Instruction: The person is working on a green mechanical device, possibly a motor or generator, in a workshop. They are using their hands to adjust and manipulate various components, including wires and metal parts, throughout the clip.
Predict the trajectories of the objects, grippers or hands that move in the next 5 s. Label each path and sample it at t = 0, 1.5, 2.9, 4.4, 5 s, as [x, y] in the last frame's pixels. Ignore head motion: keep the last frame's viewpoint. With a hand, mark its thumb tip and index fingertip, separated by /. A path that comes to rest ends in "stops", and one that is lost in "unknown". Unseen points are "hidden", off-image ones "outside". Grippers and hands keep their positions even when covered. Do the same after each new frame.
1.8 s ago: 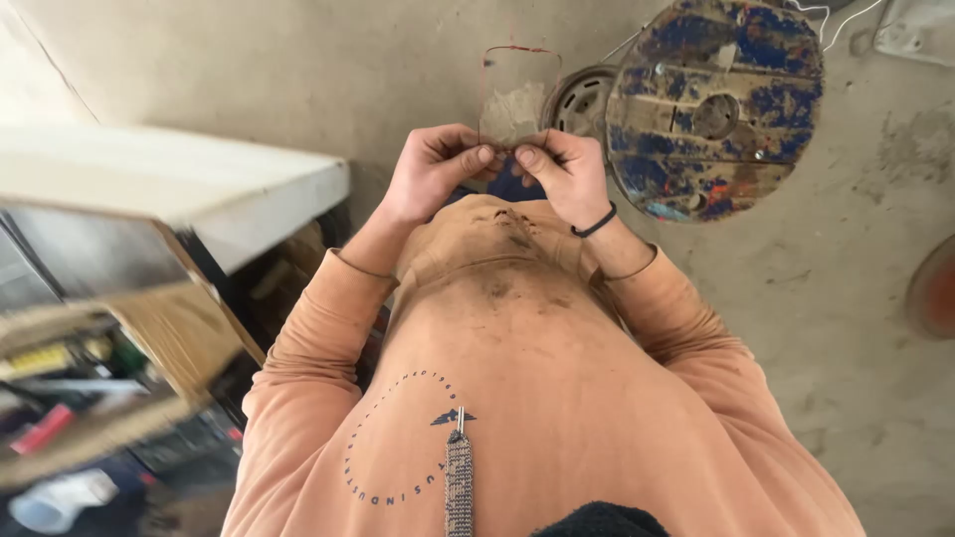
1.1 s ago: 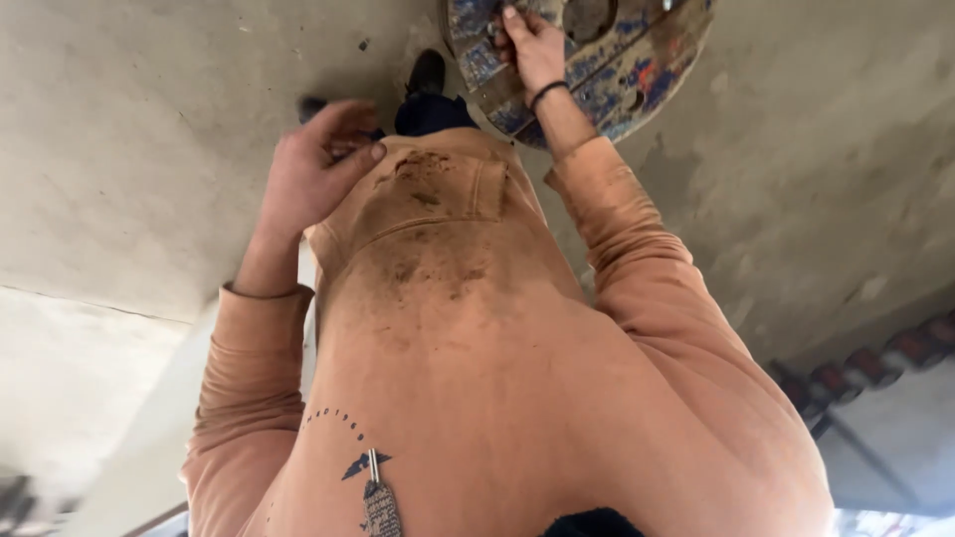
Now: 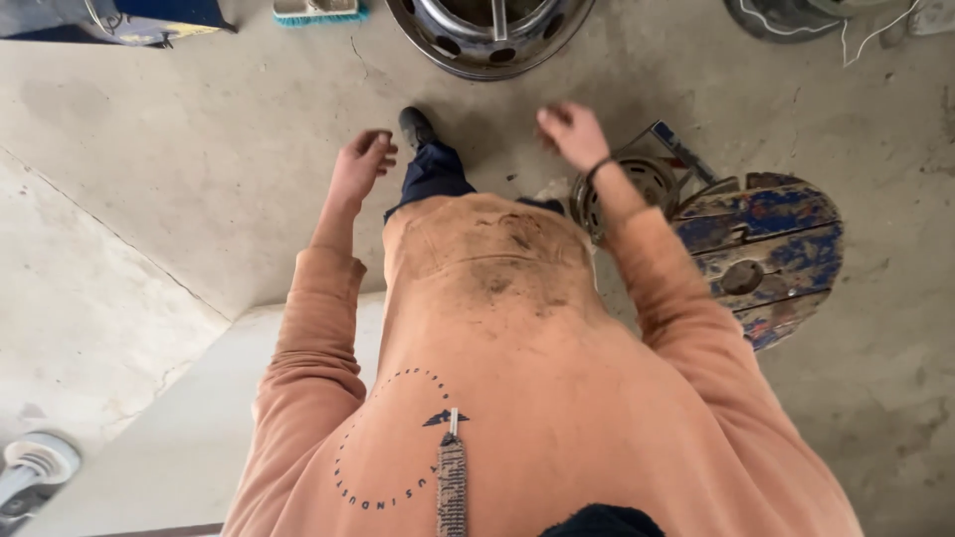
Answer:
left hand: [386, 137]/[390, 138] outside outside outside outside
right hand: [538, 112]/[541, 108] outside outside outside outside

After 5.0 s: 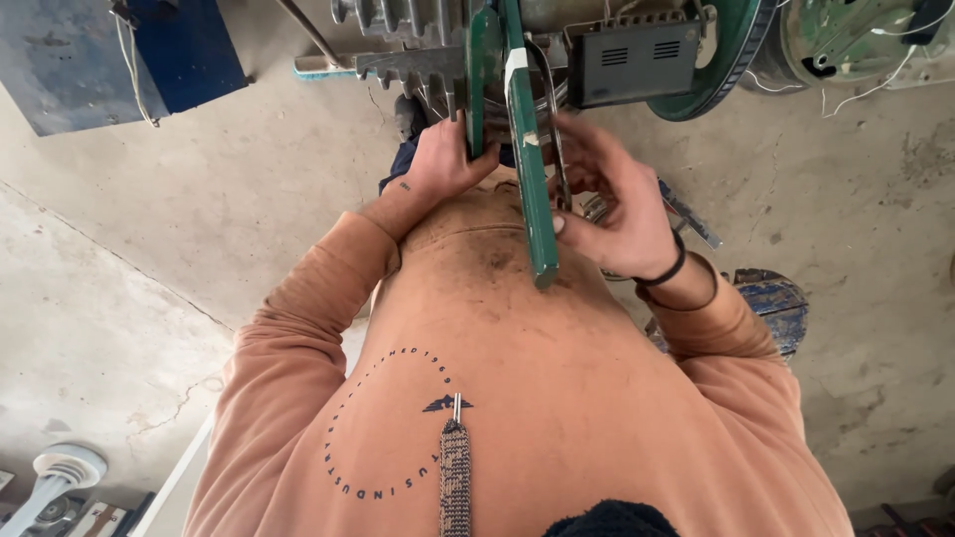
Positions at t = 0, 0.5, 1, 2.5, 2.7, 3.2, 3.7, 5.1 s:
steel wrench: [557, 142] hidden hidden hidden [574, 101] [579, 83] [624, 68] hidden

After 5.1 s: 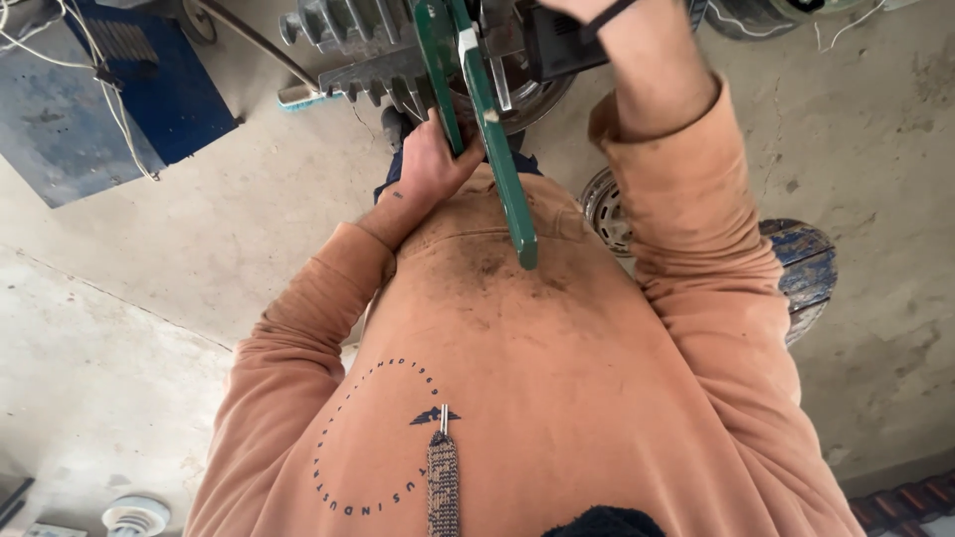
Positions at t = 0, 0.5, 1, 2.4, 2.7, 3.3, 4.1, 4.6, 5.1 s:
steel wrench: hidden [538, 98] [523, 106] [542, 143] [509, 131] [525, 102] [486, 109] [485, 104] [489, 71]
green slotted winder arm: [439, 72] [435, 80] [438, 82] [439, 83] [436, 99] [494, 127] [480, 122] [472, 106] [467, 98]
stepped metal coil former: [376, 78] [376, 78] [376, 78] [376, 78] [365, 101] [410, 95] [400, 79] [389, 65] [389, 65]
left hand: [485, 140]/[465, 124] [484, 146]/[462, 118] [490, 153]/[461, 122] [487, 168]/[457, 119] [475, 206]/[476, 146] [512, 190]/[501, 158] [495, 176]/[498, 163] [494, 172]/[497, 183] [486, 162]/[491, 185]

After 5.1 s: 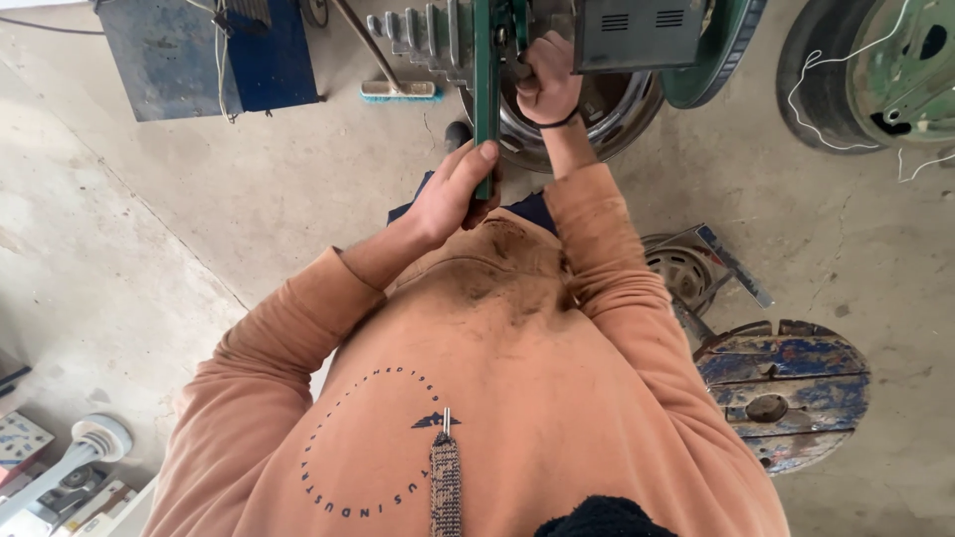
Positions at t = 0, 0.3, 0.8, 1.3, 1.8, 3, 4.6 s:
steel wrench: [525, 75] [539, 82] [514, 105] [519, 83] [552, 144] outside hidden
green slotted winder arm: [486, 78] [486, 85] [487, 87] [494, 73] [504, 52] outside outside
left hand: [489, 142]/[493, 173] [487, 145]/[494, 171] [464, 78]/[477, 64] [466, 80]/[477, 65] [472, 85]/[483, 64] outside outside
right hand: [518, 69]/[537, 69] [538, 115]/[524, 118] [523, 143]/[508, 182] [517, 120]/[511, 125] [540, 169]/[539, 182] outside outside

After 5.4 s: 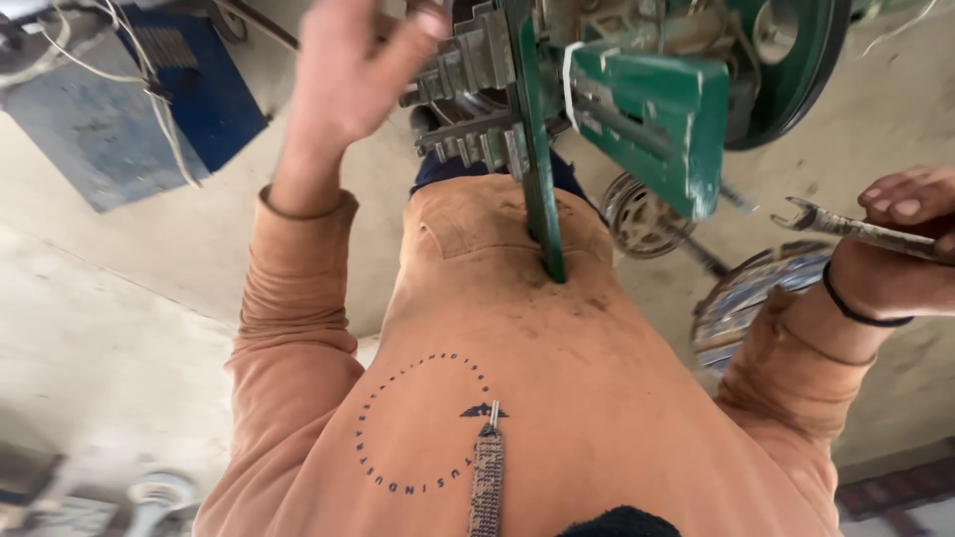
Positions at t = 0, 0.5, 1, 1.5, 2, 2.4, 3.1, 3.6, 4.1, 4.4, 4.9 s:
thin copper wire loop: hidden hidden hidden hidden hidden hidden [390, 265] [409, 202] [427, 144] [437, 110] [450, 114]
steel wrench: [868, 231] [656, 295] [751, 335] [743, 320] [777, 327] [731, 347] [527, 315] [570, 281] [645, 218] [629, 153] [615, 134]
green slotted winder arm: [533, 119] [533, 119] [533, 119] [533, 119] [533, 119] [533, 119] [533, 119] [533, 119] [533, 119] [533, 119] [571, 125]
stepped metal coil former: [477, 143] [477, 143] [477, 143] [477, 143] [477, 143] [477, 143] [477, 143] [477, 143] [477, 143] [477, 143] [505, 145]
left hand: [461, 43]/outside [590, 437]/[646, 407] [718, 415]/[733, 389] [733, 426]/[738, 397] [710, 410]/[716, 378] [687, 399]/[668, 296] [433, 316]/[399, 214] [417, 161]/[390, 72] [432, 157]/[406, 61] [430, 161]/[401, 100] [457, 155]/[443, 126]
right hand: outside/[932, 238] [655, 296]/[656, 300] [755, 323]/[753, 328] [742, 312]/[744, 321] [769, 314]/[768, 318] [695, 342]/[705, 337] [486, 305]/[501, 289] [536, 259]/[548, 253] [600, 204]/[611, 194] [594, 150]/[593, 143] [594, 129]/[581, 132]

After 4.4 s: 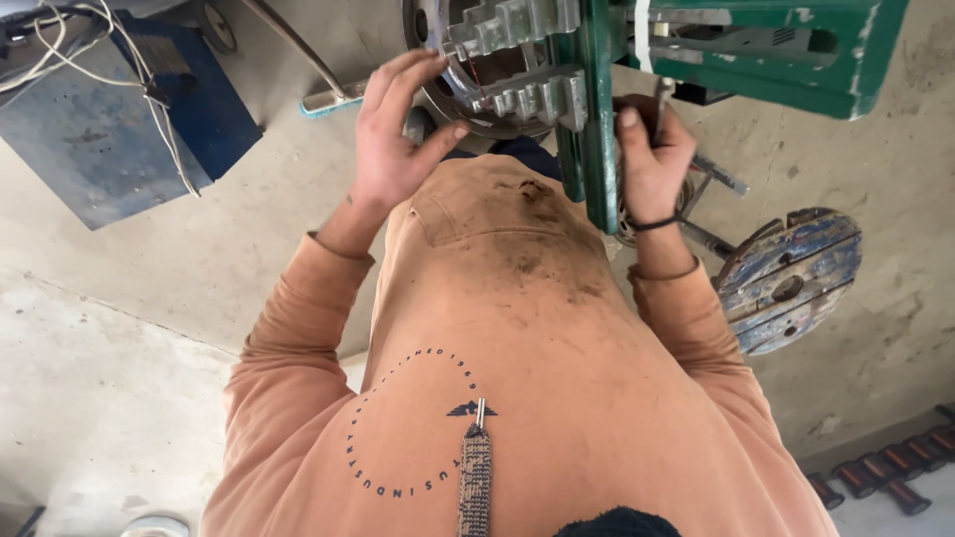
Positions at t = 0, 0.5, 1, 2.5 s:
steel wrench: [660, 112] [643, 95] [648, 89] outside
green slotted winder arm: [592, 101] [597, 90] [599, 86] [600, 69]
stepped metal coil former: [519, 22] [519, 22] [519, 22] [535, 10]
left hand: [463, 128]/[438, 60] [492, 121]/[477, 89] [487, 119]/[474, 95] [477, 64]/[465, 34]
right hand: [625, 112]/[620, 106] [624, 90]/[607, 97] [625, 84]/[616, 103] outside

